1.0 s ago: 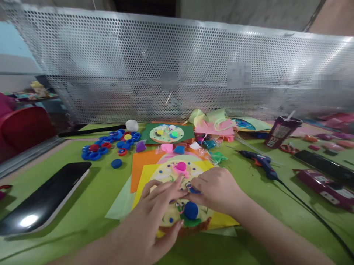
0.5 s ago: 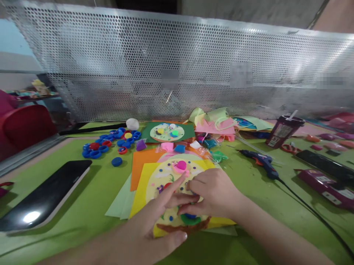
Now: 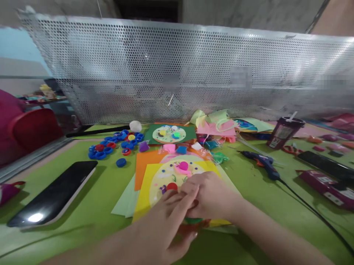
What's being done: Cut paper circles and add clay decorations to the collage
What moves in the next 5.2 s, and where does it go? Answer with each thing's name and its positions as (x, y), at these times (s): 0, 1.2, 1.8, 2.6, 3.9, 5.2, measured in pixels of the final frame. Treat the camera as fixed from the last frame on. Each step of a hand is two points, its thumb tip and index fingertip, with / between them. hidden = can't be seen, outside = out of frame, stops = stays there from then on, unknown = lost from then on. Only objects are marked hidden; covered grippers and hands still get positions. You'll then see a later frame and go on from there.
small black-and-white clay snail eyes: hidden (191, 184) hidden hidden hidden (185, 191)
left hand: (185, 230)/(195, 184) (183, 226)/(170, 169) (201, 225)/(194, 180) (200, 222)/(222, 202) (182, 188)/(173, 166) (182, 188)/(174, 167)
right hand: (184, 205)/(194, 199) (192, 206)/(201, 194) (183, 193)/(192, 188) (180, 194)/(184, 185) (185, 201)/(186, 184) (189, 192)/(189, 193)

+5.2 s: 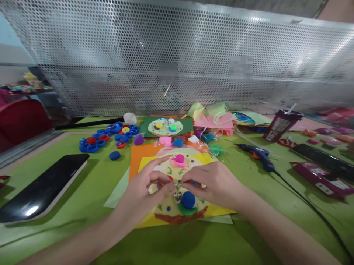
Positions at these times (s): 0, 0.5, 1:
small black-and-white clay snail eyes: (180, 183) (184, 179) (187, 176)
left hand: (176, 181)/(169, 159) (175, 181)/(172, 164) (176, 189)/(178, 176)
right hand: (184, 184)/(184, 185) (186, 185)/(186, 187) (206, 189)/(207, 196)

